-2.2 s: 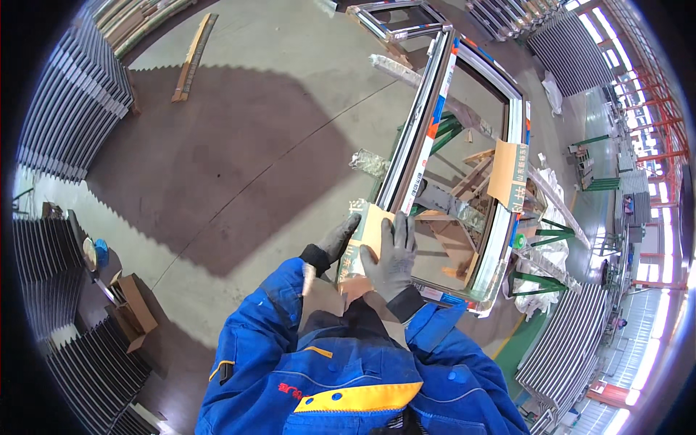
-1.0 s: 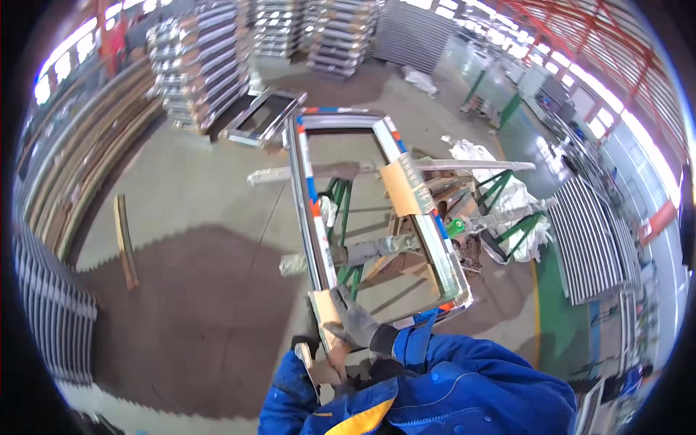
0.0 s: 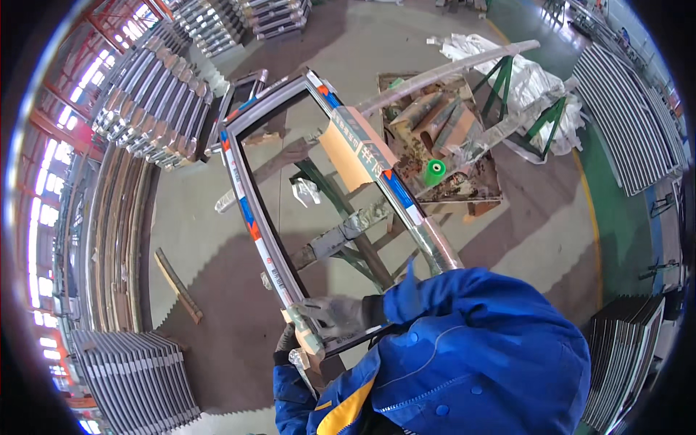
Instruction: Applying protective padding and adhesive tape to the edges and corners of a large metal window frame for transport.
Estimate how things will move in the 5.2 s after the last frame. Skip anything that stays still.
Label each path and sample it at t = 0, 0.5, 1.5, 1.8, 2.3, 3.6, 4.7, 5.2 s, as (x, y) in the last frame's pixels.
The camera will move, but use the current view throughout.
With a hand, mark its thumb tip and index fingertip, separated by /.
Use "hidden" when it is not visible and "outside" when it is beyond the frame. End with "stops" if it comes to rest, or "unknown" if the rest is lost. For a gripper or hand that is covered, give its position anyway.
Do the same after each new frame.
green tape roll: (435, 171) (429, 178) (290, 316) (286, 317) (287, 321) (343, 300) (336, 316) (339, 321)
printed cardboard corner padding: (308, 339) (307, 350) (314, 346) (300, 360) (311, 362) (330, 331) (315, 345) (315, 345)
left hand: (288, 324)/(303, 315) (288, 333)/(297, 327) (292, 316)/(292, 308) (280, 326)/(289, 309) (286, 322)/(290, 314) (323, 307)/(330, 301) (307, 313)/(315, 309) (297, 308)/(308, 304)
right hand: (324, 332)/(301, 306) (432, 184)/(435, 161) (281, 321)/(276, 305) (280, 322)/(269, 306) (296, 330)/(264, 310) (348, 308)/(324, 284) (342, 319)/(325, 299) (338, 326)/(323, 302)

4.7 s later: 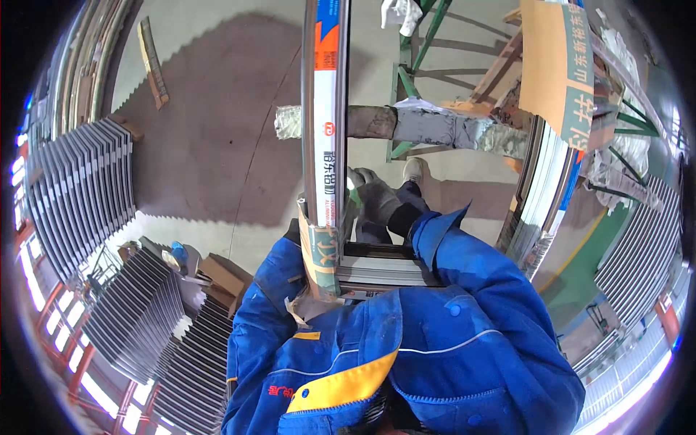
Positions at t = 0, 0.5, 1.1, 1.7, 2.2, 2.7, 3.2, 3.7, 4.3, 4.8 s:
green tape roll: (352, 196) (352, 203) hidden hidden (292, 187) (299, 219) (300, 208) (280, 228) (381, 186) (343, 184)
printed cardboard corner padding: (321, 259) (321, 259) (321, 259) (321, 259) (321, 259) (321, 259) (321, 259) (332, 259) (341, 228) (355, 224)
left hand: (325, 190)/(338, 186) (321, 187)/(340, 188) (326, 184)/(341, 184) (327, 194)/(339, 194) (286, 195)/(299, 186) (301, 239)/(305, 203) (298, 225)/(310, 195) (342, 254)/(311, 198) (323, 199)/(335, 183) (352, 165)/(358, 159)
right hand: (358, 206)/(352, 169) (348, 211)/(346, 170) (346, 187)/(335, 178) (350, 196)/(335, 185) (353, 192)/(343, 184) (352, 179)/(342, 170) (323, 243)/(294, 206) (289, 244)/(255, 194) (379, 195)/(375, 165) (384, 162)/(374, 169)

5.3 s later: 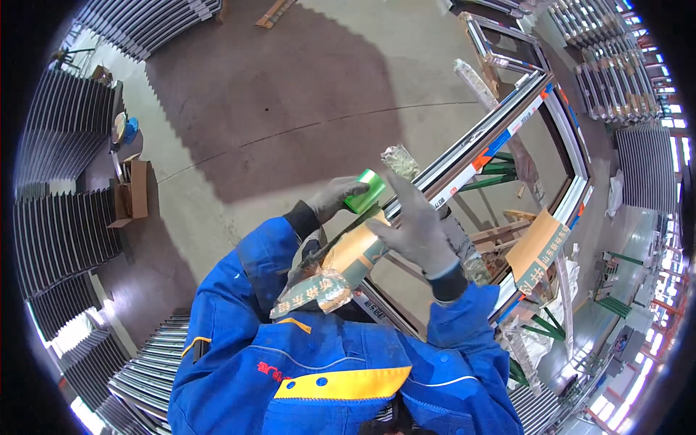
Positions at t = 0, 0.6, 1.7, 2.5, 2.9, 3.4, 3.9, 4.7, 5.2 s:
green tape roll: (364, 190) (403, 265) (365, 245) (344, 232) (328, 223) (372, 261) (347, 248) (315, 231) (349, 235)
left hand: (364, 185)/(370, 189) (362, 245)/(369, 224) (336, 218)/(345, 233) (323, 228)/(328, 227) (328, 221)/(343, 210) (343, 253)/(343, 220) (319, 223)/(323, 222) (319, 236)/(321, 207) (310, 243)/(321, 228)
right hand: (378, 219)/(392, 179) (387, 276)/(426, 237) (364, 260)/(376, 228) (347, 237)/(339, 234) (396, 266)/(401, 246) (362, 275)/(389, 231) (343, 248)/(347, 233) (383, 264)/(380, 239) (336, 254)/(357, 205)

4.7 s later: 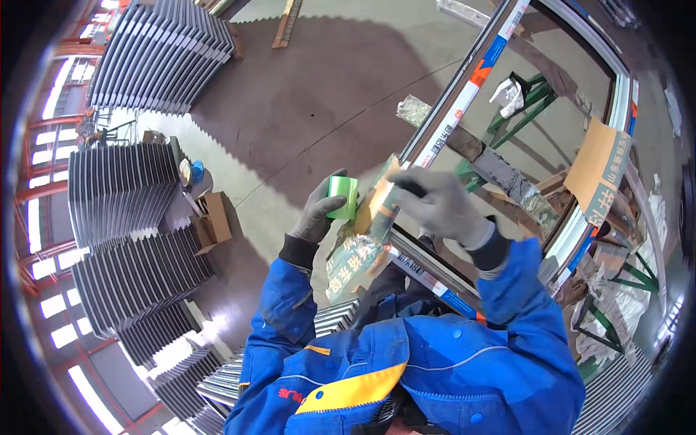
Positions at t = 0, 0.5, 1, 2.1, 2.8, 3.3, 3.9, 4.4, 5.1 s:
green tape roll: (343, 197) (365, 189) (368, 191) (449, 231) hidden hidden (405, 221) (373, 232) (365, 263)
left hand: (342, 198)/(347, 175) (342, 210)/(356, 195) (380, 221)/(364, 205) (347, 215)/(378, 216) (406, 237)/(397, 219) (399, 224)/(407, 223) (426, 209)/(426, 203) (372, 224)/(380, 220) (371, 247)/(375, 237)
right hand: (396, 207)/(392, 184) (359, 211)/(362, 158) (363, 212)/(371, 154) (457, 245)/(446, 215) (417, 225)/(409, 216) (435, 220)/(424, 208) (363, 244)/(362, 233) (390, 237)/(393, 228) (354, 278)/(328, 263)

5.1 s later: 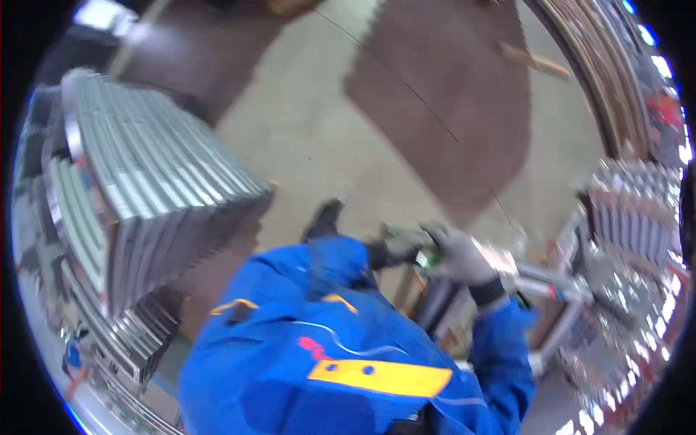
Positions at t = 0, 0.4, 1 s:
green tape roll: (427, 258) (450, 245) (479, 321)
left hand: (431, 249)/(438, 247) (441, 256)/(448, 245) (463, 241)/(476, 247)
right hand: (426, 265)/(423, 225) (438, 259)/(461, 218) (471, 322)/(495, 303)

